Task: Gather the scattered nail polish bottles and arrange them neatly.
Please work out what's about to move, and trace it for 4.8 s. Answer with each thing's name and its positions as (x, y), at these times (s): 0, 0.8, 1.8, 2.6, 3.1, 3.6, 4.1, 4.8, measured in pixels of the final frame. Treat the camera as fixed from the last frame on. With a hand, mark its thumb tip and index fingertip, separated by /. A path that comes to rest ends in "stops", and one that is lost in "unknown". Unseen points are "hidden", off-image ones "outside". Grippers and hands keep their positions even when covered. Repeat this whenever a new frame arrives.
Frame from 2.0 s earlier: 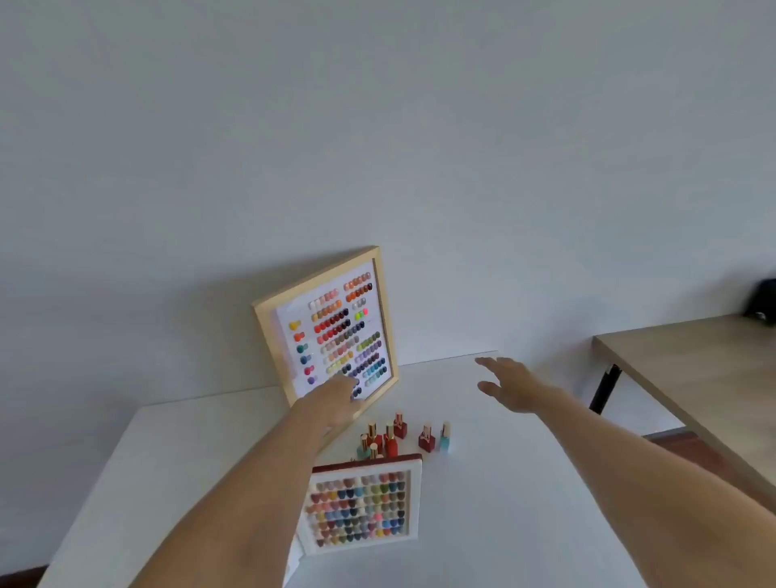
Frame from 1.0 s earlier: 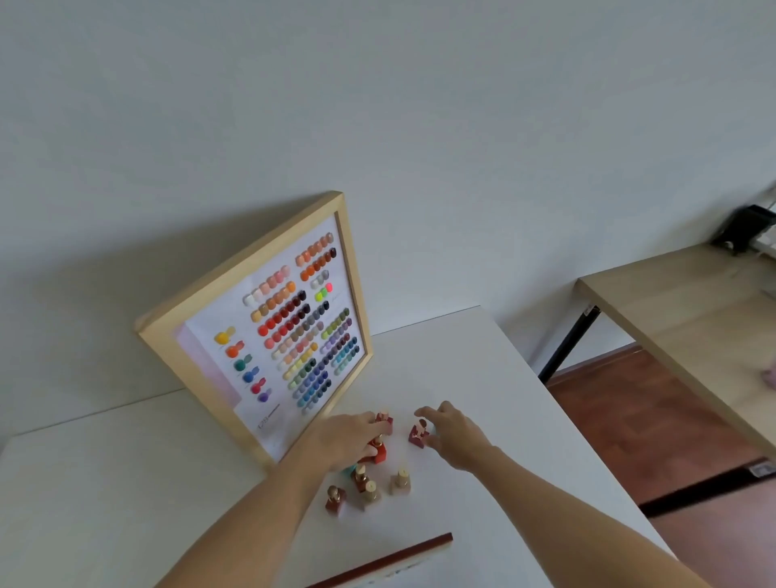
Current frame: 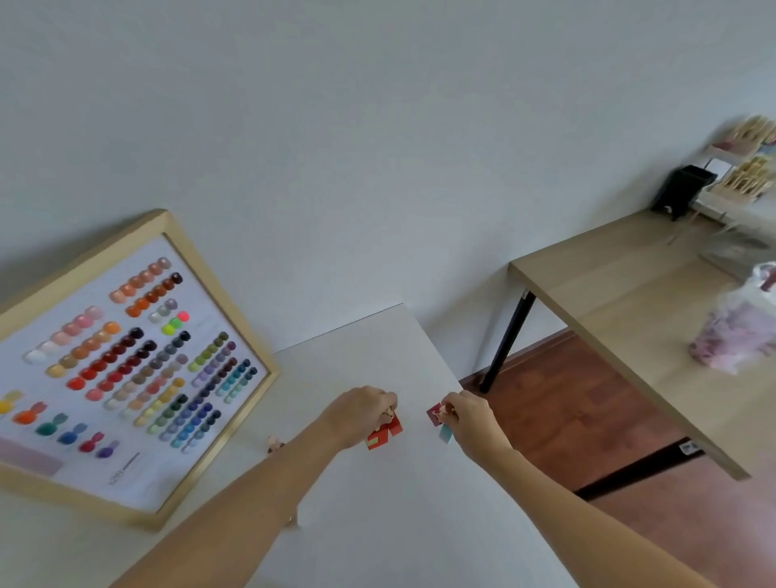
pair of bright red nail polish bottles: (384, 432) (426, 405) (427, 399) stops
pair of beige nail polish bottles: (276, 524) (276, 524) (276, 524) (261, 530) (292, 537) (440, 470) (478, 441) (467, 431)
dark red nail polish bottle: (436, 413) (447, 398) stops
teal nail polish bottle: (446, 430) hidden (458, 407) stops
teal nail polish bottle: (231, 506) (231, 506) (231, 506) (231, 511) (209, 500) (320, 439) (433, 432) (442, 418)
dusty rose nail polish bottle: (221, 543) (221, 543) (221, 543) (222, 539) (196, 522) (304, 459) (416, 443) (422, 430)
left hand: (389, 409)/(385, 409) (423, 388)/(426, 385) (252, 447)/(254, 415) (222, 518)/(233, 495) (199, 488)/(202, 487) (312, 430)/(314, 425) (424, 420)/(427, 422) (434, 419)/(441, 406)
right hand: (445, 411)/(446, 414) (453, 397)/(451, 388) (439, 429)/(445, 405) (253, 547)/(231, 525) (286, 521)/(279, 517) (442, 453)/(437, 451) (491, 438)/(483, 426) (469, 417)/(472, 408)

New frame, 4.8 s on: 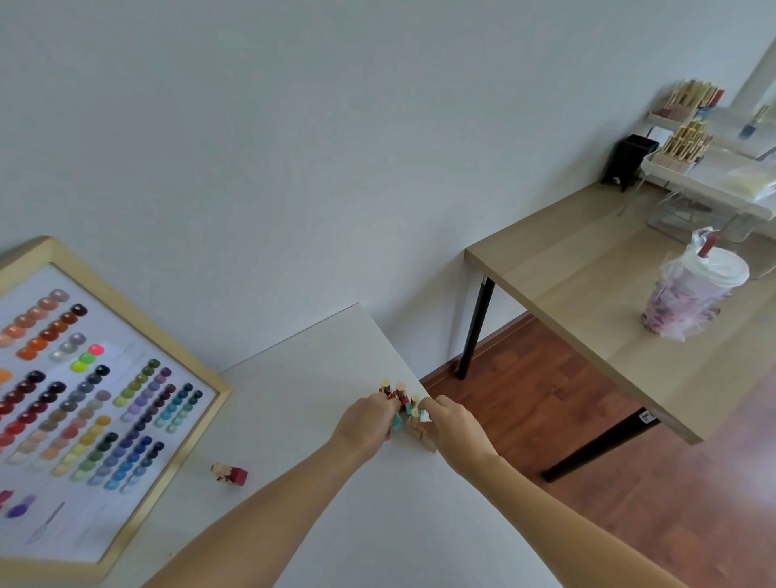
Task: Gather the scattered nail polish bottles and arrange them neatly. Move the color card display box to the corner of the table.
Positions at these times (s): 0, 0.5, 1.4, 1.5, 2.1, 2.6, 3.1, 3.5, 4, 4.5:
dark red nail polish bottle: (232, 474) (232, 474) (232, 474) (232, 474) (264, 472) (382, 464) (427, 463) (422, 459) (427, 461) (427, 461)
dusty rose nail polish bottle: hidden hidden (183, 562) (185, 563) (209, 537) (327, 480) (388, 445) (400, 445) (401, 450) hidden
left hand: (385, 424)/(393, 410) (373, 427)/(381, 394) (177, 562)/(197, 541) (180, 559)/(198, 544) (203, 525)/(214, 512) (320, 466)/(326, 457) (386, 441)/(383, 441) (405, 432)/(397, 432) (375, 435)/(368, 416) (141, 574)/(132, 528)
right hand: (418, 419)/(423, 408) (419, 431)/(423, 407) (226, 479)/(214, 453) (216, 480)/(201, 457) (274, 466)/(256, 460) (388, 461)/(376, 449) (441, 460)/(424, 432) (431, 456)/(418, 433) (435, 468)/(428, 447) (285, 541)/(287, 530)

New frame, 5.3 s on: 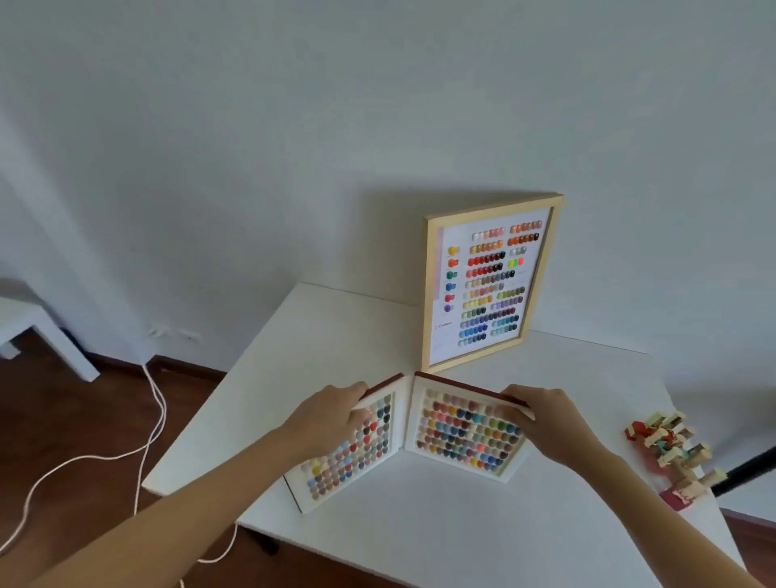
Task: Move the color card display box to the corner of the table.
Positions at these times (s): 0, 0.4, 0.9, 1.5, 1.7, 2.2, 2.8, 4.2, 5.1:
folding color card display box: (407, 430) (382, 419) (301, 380) (272, 343) (272, 344) (272, 342) (252, 340) stops
left hand: (368, 405)/(367, 398) (343, 395)/(344, 386) (247, 353)/(247, 348) (218, 308)/(214, 308) (219, 305)/(215, 307) (223, 304)/(217, 293) (382, 284)/(379, 254) (431, 278)/(421, 235) (430, 282)/(425, 237)
right hand: (501, 407)/(496, 406) (469, 381)/(464, 378) (358, 324)/(359, 326) (308, 286)/(310, 288) (307, 286)/(310, 287) (312, 285)/(312, 278) (437, 291)/(439, 283) (531, 312)/(550, 273) (532, 316)/(551, 272)

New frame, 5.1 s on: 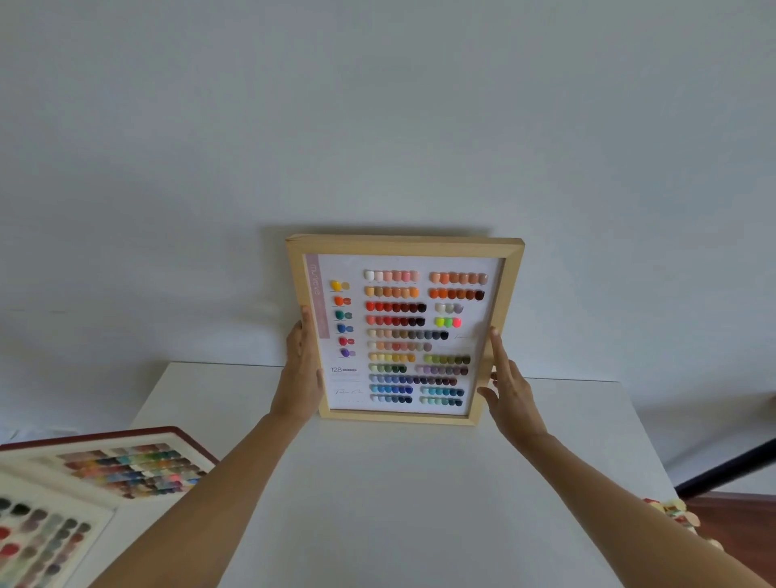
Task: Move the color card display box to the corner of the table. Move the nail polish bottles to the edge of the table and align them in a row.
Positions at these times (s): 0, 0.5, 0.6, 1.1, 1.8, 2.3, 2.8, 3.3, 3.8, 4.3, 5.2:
wood-framed nail color chart: (403, 331) (386, 326) stops
pair of bright red nail polish bottles: (655, 507) (655, 507) (655, 507) (655, 507) (655, 507) (648, 518) (652, 522) (612, 517) (601, 517) (596, 513) (600, 395)
teal nail polish bottle: hidden hidden hidden (694, 552) (694, 552) (694, 552) (694, 552) (694, 552) (677, 549) (661, 546) (633, 408)
teal nail polish bottle: hidden hidden hidden (664, 549) (664, 549) (664, 549) (664, 549) (664, 549) (664, 549) (652, 548) (625, 406)
left hand: (332, 365)/(308, 308) (361, 396)/(350, 336) (388, 403)/(380, 344) (522, 477)/(543, 429) (683, 524)/(668, 502) (658, 512)/(662, 501) (684, 513)/(671, 500) (627, 486)/(618, 489) (615, 515)/(619, 490) (601, 505)/(608, 488) (603, 387)/(602, 375)
right hand: (479, 389)/(494, 333) (542, 418)/(559, 361) (576, 432)/(589, 377) outside/(769, 520) (734, 532)/(730, 527) (686, 512)/(685, 510) (706, 510)/(689, 500) (706, 546)/(698, 530) (678, 522)/(681, 527) (673, 531)/(655, 523) (643, 398)/(629, 397)

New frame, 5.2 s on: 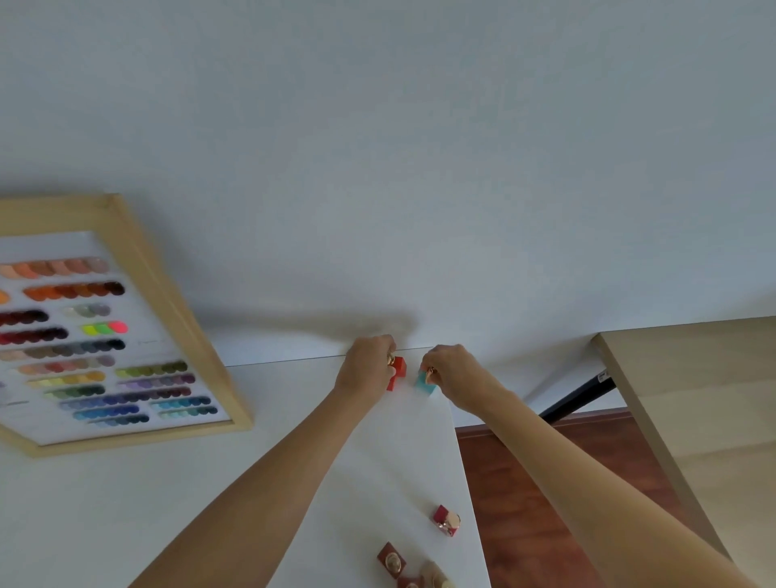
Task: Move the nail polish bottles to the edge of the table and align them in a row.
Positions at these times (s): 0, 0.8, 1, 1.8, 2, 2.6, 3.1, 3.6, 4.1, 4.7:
pair of bright red nail polish bottles: (396, 371) (397, 359) (399, 351) stops
pair of beige nail polish bottles: (435, 576) (435, 576) (435, 576) (435, 576) (435, 576) (450, 583) (456, 570) (452, 566) (434, 576) (381, 449)
teal nail polish bottle: (428, 383) (424, 356) (420, 348) stops
teal nail polish bottle: (422, 381) (422, 368) (419, 359) stops
dusty rose nail polish bottle: (392, 559) (392, 559) (392, 559) (392, 559) (392, 559) (394, 571) outside outside outside (325, 484)
dusty rose nail polish bottle: (409, 583) (409, 583) (409, 583) (409, 583) (409, 583) (409, 583) (409, 583) outside outside (334, 459)
left hand: (390, 366)/(392, 350) (393, 373)/(390, 359) (393, 364)/(395, 367) (377, 403)/(366, 384) (362, 478)/(360, 452) (388, 572)/(401, 543) outside outside/(429, 582) outside (328, 462)/(334, 461)
right hand: (435, 371)/(424, 371) (429, 375)/(431, 355) (428, 366)/(422, 358) (449, 400)/(450, 374) (476, 466)/(471, 441) outside (490, 587)/(481, 576) outside/(435, 561) (450, 582)/(434, 567) (394, 440)/(383, 428)

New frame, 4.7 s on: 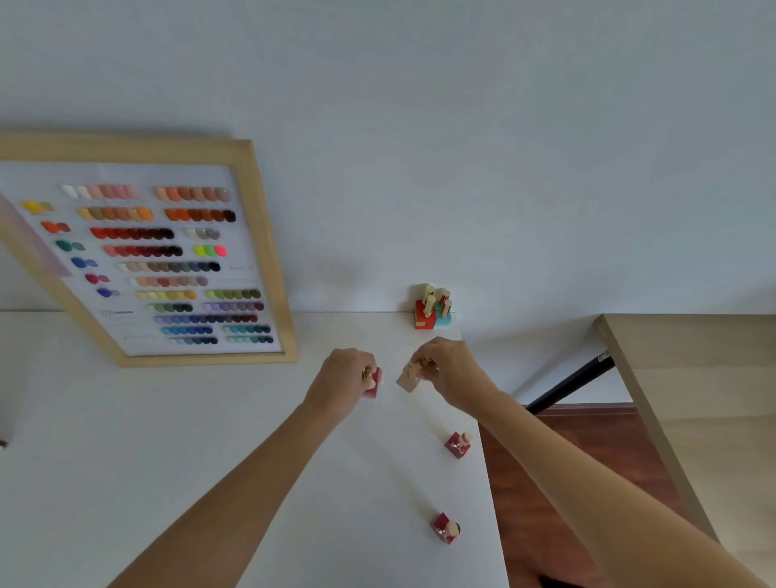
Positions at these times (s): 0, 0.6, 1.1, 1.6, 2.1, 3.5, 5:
pair of beige nail polish bottles: (411, 376) (402, 308) (405, 300) (412, 307) stops
dark red nail polish bottle: (458, 444) (458, 444) (458, 444) (458, 444) (458, 444) (447, 502) (363, 330)
dark red nail polish bottle: (446, 527) hidden hidden hidden hidden (440, 520) (368, 337)
dusty rose nail polish bottle: (371, 387) (385, 316) (386, 314) (395, 315) stops
dusty rose nail polish bottle: (375, 376) (390, 308) (390, 303) stops
left hand: (370, 378)/(374, 378) (376, 310)/(382, 312) (393, 331)/(376, 302) (403, 327)/(393, 322) (406, 326)/(398, 326) (444, 537)/(432, 485) (373, 350)/(363, 328)
right hand: (423, 368)/(414, 358) (424, 300)/(407, 303) (431, 307)/(418, 284) (443, 326)/(445, 314) (444, 323)/(441, 320) (461, 509)/(450, 489) (401, 414)/(413, 380)

